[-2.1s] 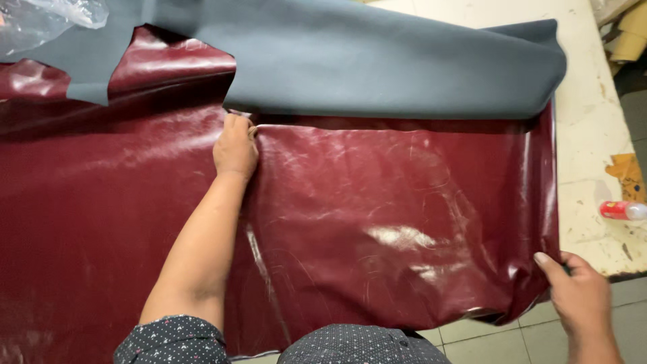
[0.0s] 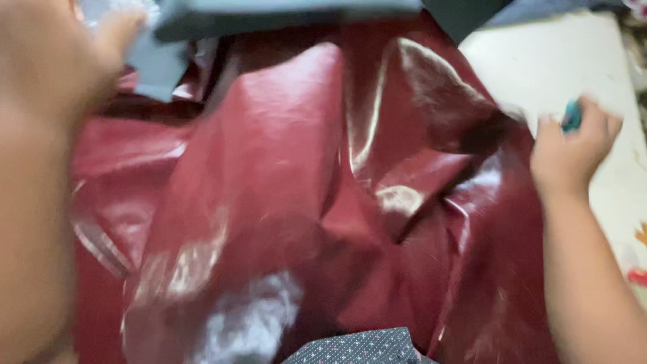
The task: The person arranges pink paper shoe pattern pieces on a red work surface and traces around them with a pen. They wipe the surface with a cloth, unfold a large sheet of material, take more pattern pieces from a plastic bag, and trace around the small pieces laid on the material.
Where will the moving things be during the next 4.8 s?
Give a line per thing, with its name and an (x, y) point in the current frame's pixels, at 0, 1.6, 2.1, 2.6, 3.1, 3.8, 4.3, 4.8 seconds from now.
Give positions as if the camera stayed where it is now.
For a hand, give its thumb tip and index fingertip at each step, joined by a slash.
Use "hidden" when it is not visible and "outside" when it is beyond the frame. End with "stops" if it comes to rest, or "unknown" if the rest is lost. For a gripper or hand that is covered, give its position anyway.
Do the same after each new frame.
large glossy burgundy leather sheet with grey backing: (313, 192) (250, 214) (252, 207) (281, 209) (285, 201) (265, 212) (258, 198) (254, 190)
small teal cloth: (572, 115) (287, 139) (300, 132) (462, 236) hidden hidden (470, 146) hidden
right hand: (548, 121)/(573, 103) (271, 139)/(287, 138) (299, 157)/(314, 132) (427, 261)/(460, 240) (440, 179)/(461, 171) (437, 191)/(460, 177) (448, 185)/(467, 153) unknown

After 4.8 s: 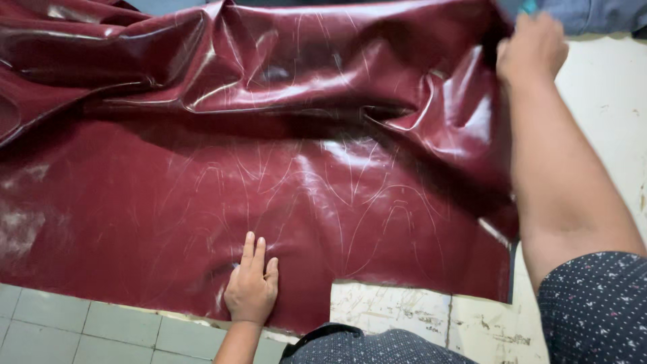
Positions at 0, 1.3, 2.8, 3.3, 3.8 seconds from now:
large glossy burgundy leather sheet with grey backing: (263, 167) (276, 157) stops
thin gold pen: hidden (432, 345) (286, 230) (286, 241) (285, 229)
left hand: (273, 261)/(261, 241) (424, 325)/(429, 289) (159, 18)/outside unknown

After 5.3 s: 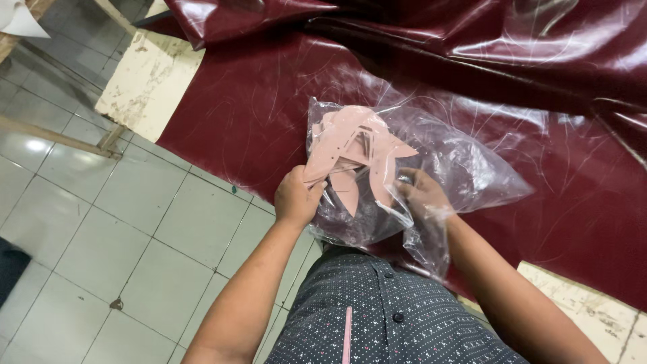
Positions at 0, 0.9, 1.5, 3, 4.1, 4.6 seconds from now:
clear plastic bag of pink pattern pieces: (389, 172) (397, 185) (390, 167) (303, 121) stops
small notched pink pattern piece: hidden hidden (448, 187) (447, 247) stops
left hand: (325, 184)/(310, 171) (324, 183)/(327, 172) (298, 164)/(303, 151) (424, 259)/(430, 226) (421, 257)/(416, 218) (423, 257)/(417, 219)
right hand: (398, 180)/(395, 175) (395, 185)/(394, 186) (477, 203)/(476, 189) (452, 267)/(459, 250) (451, 263)/(452, 244) (455, 260)/(449, 236)

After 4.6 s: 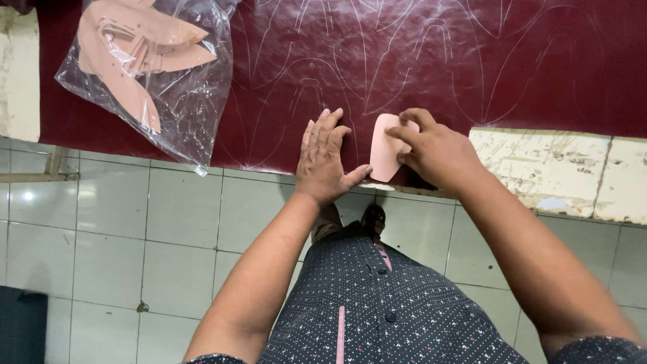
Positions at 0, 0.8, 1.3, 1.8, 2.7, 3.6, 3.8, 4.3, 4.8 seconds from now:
small notched pink pattern piece: (388, 147) (393, 148) (400, 149) (433, 151) stops
thin gold pen: hidden hidden (489, 165) (492, 171) (524, 158) (541, 159) (544, 158) (543, 156) (536, 157)
left hand: (370, 169)/(350, 130) (377, 178)/(378, 146) (387, 179)/(388, 145) (418, 182)/(421, 147) stops
right hand: (401, 159)/(388, 135) (461, 171)/(463, 160) (481, 168)/(485, 160) (486, 170)/(491, 163) (511, 155)/(508, 146) (513, 158)/(515, 158) (521, 154)/(518, 157) (535, 148)/(527, 152) (518, 153)/(513, 148)

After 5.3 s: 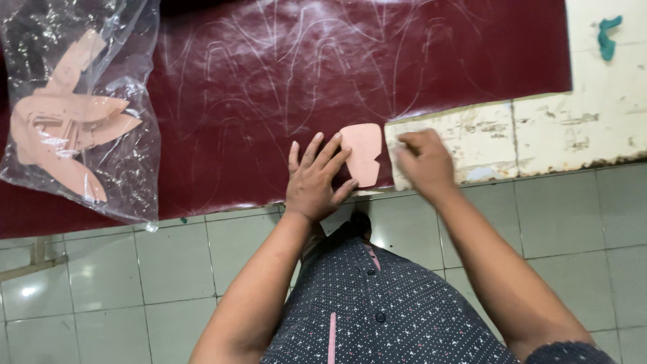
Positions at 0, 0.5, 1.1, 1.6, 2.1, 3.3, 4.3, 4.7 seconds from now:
small notched pink pattern piece: (361, 154) (360, 157) (480, 93) (510, 93) (592, 17) (521, 54) (519, 54) (516, 55)
thin gold pen: (409, 148) (369, 136) hidden hidden hidden hidden (537, 62) hidden
left hand: (356, 183)/(347, 150) (355, 185)/(348, 152) (344, 176)/(333, 151) (379, 176)/(359, 161) (462, 118)/(459, 99) (504, 95)/(489, 66) (514, 83)/(494, 50) (507, 86)/(483, 50)
right hand: (398, 151)/(400, 135) (361, 166)/(364, 125) (509, 86)/(513, 74) (541, 81)/(533, 70) (625, 31)/(627, 24) (534, 68)/(536, 27) (545, 76)/(539, 60) (540, 84)/(535, 59)

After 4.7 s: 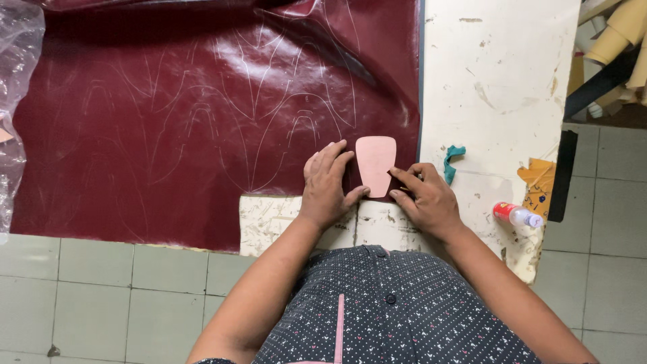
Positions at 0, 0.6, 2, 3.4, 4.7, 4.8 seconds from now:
large glossy burgundy leather sheet with grey backing: (212, 106) (212, 106) (209, 94) (218, 70) stops
small notched pink pattern piece: (375, 165) (377, 165) (373, 166) (380, 171) (446, 79) (446, 79)
left hand: (365, 189)/(350, 153) (365, 189)/(359, 158) (356, 187)/(343, 152) (363, 177)/(363, 148) (158, 235)/(142, 226) (71, 224)/(50, 219)
right hand: (392, 195)/(393, 172) (390, 197)/(391, 174) (376, 48)/(383, 16) (382, 192)/(388, 146) (350, 145)/(345, 134) (339, 145)/(333, 132)

